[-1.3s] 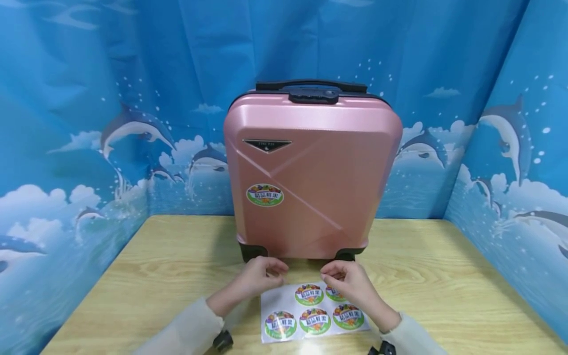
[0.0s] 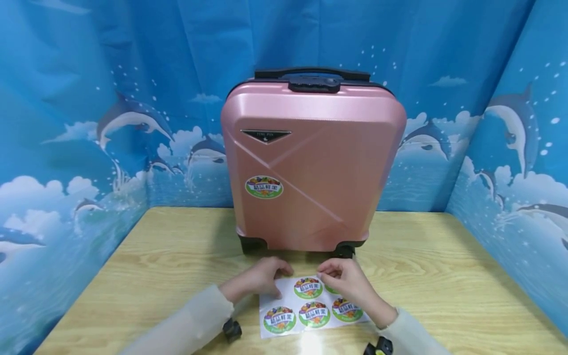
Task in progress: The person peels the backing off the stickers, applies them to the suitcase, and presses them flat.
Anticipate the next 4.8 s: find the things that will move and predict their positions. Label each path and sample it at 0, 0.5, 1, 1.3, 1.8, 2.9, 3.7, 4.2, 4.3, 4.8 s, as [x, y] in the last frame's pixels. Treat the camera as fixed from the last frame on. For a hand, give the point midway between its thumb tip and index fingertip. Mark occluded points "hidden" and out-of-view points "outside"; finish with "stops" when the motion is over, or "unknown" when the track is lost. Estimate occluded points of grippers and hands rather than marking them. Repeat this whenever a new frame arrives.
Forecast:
oval fruit sticker: [308, 288] [308, 288] [312, 286] [312, 282] hidden hidden [315, 281] [316, 279] [318, 279] [320, 281]
left hand: [286, 287] [284, 283] [288, 281] [290, 278] [299, 276] [301, 277] [298, 275] [295, 275] stops
right hand: [316, 276] [316, 279] [313, 281] [312, 284] [308, 284] [306, 286] [309, 288] [317, 286] [319, 286] [327, 286]

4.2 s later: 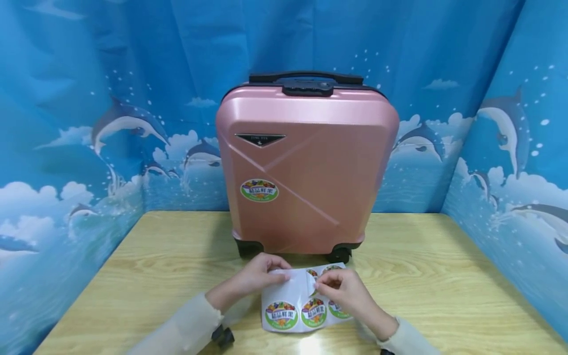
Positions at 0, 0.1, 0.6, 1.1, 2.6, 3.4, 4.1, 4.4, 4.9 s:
white sticker backing sheet: [311, 298] [311, 299] [309, 298] [308, 299] [302, 301] [300, 306] stops
oval fruit sticker: [312, 281] [314, 282] [317, 283] [321, 283] [326, 276] [312, 275] [304, 268] [307, 268] [308, 264]
left hand: [291, 278] [291, 278] [288, 278] [287, 279] [279, 279] [287, 272] [301, 274] stops
right hand: [313, 288] [315, 288] [324, 289] [330, 286] [340, 278] [325, 278] [311, 274] [308, 276] [301, 281]

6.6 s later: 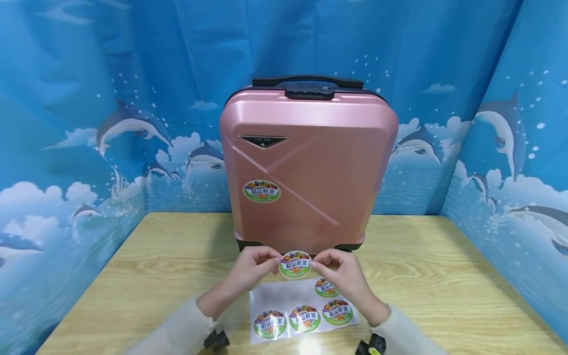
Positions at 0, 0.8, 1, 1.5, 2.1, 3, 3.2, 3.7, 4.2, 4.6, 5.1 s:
oval fruit sticker: [296, 264] [287, 256] [284, 252] [274, 240] [266, 222] [262, 218] stops
left hand: [281, 262] [271, 255] [269, 253] [259, 238] [251, 222] [249, 220] stops
right hand: [312, 265] [302, 257] [299, 253] [289, 240] [281, 224] [275, 221] stops

